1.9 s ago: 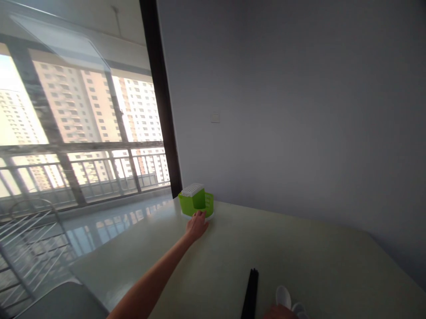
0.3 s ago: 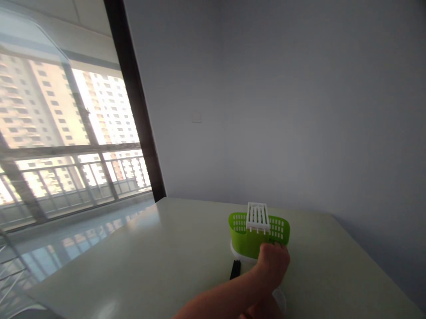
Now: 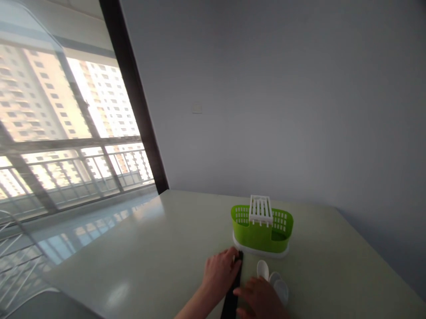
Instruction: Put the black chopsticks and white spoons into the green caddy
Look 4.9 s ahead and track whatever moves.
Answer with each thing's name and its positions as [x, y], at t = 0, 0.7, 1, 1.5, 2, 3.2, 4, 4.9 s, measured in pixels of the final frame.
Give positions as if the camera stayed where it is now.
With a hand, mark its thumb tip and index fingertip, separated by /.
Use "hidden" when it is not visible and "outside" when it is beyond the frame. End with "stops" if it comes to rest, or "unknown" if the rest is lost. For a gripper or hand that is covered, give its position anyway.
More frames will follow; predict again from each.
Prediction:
pair of black chopsticks: [227, 274] [227, 274] [226, 288] [225, 289] [210, 275] [210, 250] [242, 199] [251, 210]
left hand: [239, 262]/[239, 258] [228, 293]/[226, 292] [228, 295]/[226, 293] [227, 296]/[226, 289] [209, 279]/[213, 278] [215, 252]/[220, 247] [244, 198]/[246, 197] [248, 205]/[248, 199]
right hand: [241, 312]/[235, 292] [241, 318]/[236, 295] [241, 313]/[237, 295] [241, 313]/[239, 299] [244, 305]/[246, 302] [283, 253]/[283, 240] [264, 267]/[257, 264] [265, 271]/[258, 267]

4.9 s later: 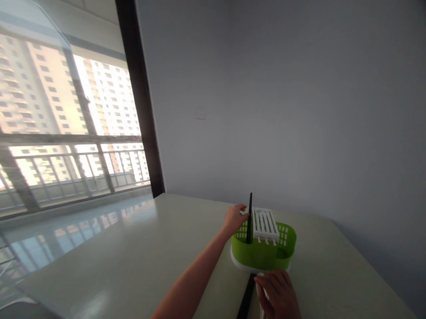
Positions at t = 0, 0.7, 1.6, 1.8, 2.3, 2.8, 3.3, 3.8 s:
pair of black chopsticks: [245, 300] [241, 315] [212, 298] [219, 291] [239, 281] [236, 279] [242, 211] [246, 220]
left hand: [247, 215]/[247, 208] outside/[235, 318] [208, 304]/[212, 301] [216, 299]/[223, 294] [236, 290]/[241, 288] [235, 283]/[237, 285] [244, 208]/[244, 208] [247, 216]/[249, 215]
right hand: [263, 286]/[256, 281] [247, 314]/[247, 310] [247, 311]/[248, 310] [246, 308]/[245, 304] [239, 309]/[243, 315] [239, 305]/[237, 304] [253, 291]/[247, 287] [252, 291]/[246, 290]

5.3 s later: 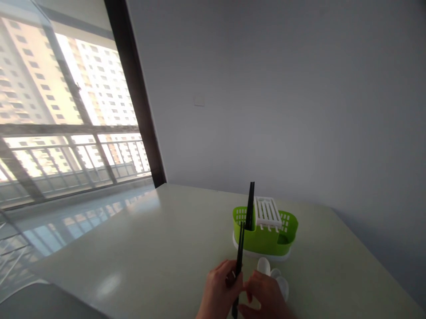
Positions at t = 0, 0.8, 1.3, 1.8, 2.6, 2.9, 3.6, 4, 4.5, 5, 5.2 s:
pair of black chopsticks: [239, 268] [241, 264] [240, 197] [245, 208] stops
white plastic spoon: hidden hidden hidden hidden [262, 283] [263, 284] [245, 266] [245, 266] [238, 200] [240, 210] [240, 210]
left hand: [238, 275]/[243, 275] [242, 267]/[245, 267] [241, 194]/[241, 192] [245, 203]/[244, 202] [239, 236]/[240, 242] [256, 261]/[255, 257] [240, 244]/[239, 246] [239, 253]/[241, 253] [229, 190]/[226, 192] [235, 203]/[235, 204] [236, 203]/[235, 204]
right hand: [239, 304]/[244, 296] [247, 290]/[245, 292] [252, 279]/[247, 282] [251, 279]/[249, 284] [275, 258]/[270, 256] [273, 257]/[270, 255] [249, 275]/[249, 266] [244, 280]/[246, 281] [251, 273]/[247, 268] [253, 273]/[249, 270] [255, 272]/[250, 270]

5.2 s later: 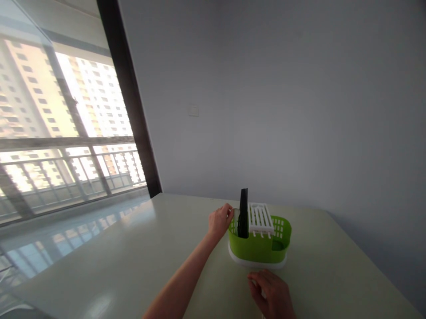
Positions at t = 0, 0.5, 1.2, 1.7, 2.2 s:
white plastic spoon: [265, 307] [265, 307] [252, 288] [241, 291] [239, 297]
left hand: [232, 211]/[231, 211] [238, 243]/[238, 242] [245, 267]/[247, 268] [238, 274]/[238, 279] [232, 279]/[233, 287]
right hand: [253, 283]/[248, 281] [267, 268]/[264, 266] [267, 268]/[262, 266] [247, 295]/[247, 295] [249, 307]/[243, 306]

